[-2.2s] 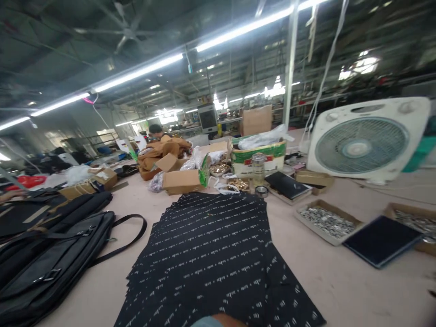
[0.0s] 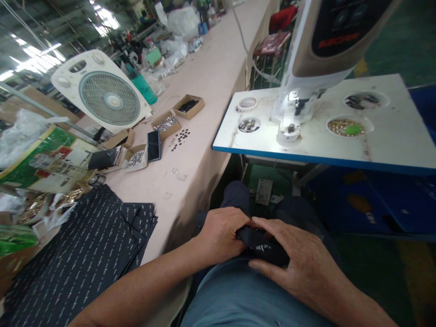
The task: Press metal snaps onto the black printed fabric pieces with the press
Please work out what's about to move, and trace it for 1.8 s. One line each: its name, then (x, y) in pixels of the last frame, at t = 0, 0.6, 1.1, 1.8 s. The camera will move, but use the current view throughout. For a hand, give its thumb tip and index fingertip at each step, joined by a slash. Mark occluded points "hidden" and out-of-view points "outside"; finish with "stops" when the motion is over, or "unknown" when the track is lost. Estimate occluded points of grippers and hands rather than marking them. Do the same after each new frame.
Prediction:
left hand: (245, 233)/(252, 231) (259, 244)/(252, 236) (258, 242)/(251, 240) (267, 246)/(256, 241)
right hand: (258, 254)/(255, 221) (266, 233)/(254, 214) (270, 235)/(257, 212) (274, 240)/(257, 216)

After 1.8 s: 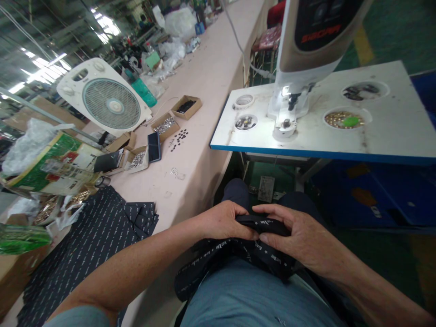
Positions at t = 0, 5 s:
right hand: (266, 232)/(251, 211) (284, 107)/(298, 104)

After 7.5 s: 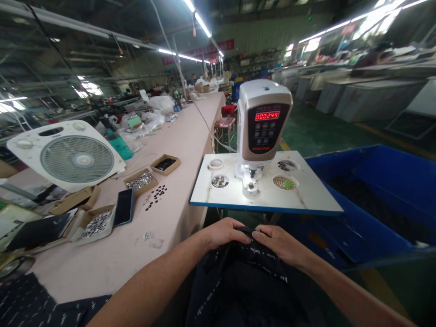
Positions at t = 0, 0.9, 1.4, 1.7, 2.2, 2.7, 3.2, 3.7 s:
black printed fabric piece: (244, 272) (249, 216) (248, 215) (248, 215) (248, 215) (247, 206) stops
left hand: (251, 242)/(250, 240) (251, 184)/(250, 186) (252, 183)/(248, 185) (252, 184)/(248, 185) (250, 185)/(245, 187) (248, 183)/(239, 188) stops
right hand: (251, 232)/(258, 243) (255, 181)/(256, 183) (255, 180)/(254, 183) (255, 180)/(254, 183) (255, 181)/(253, 184) (256, 182)/(254, 182) (258, 182)/(256, 179) (258, 181)/(257, 183)

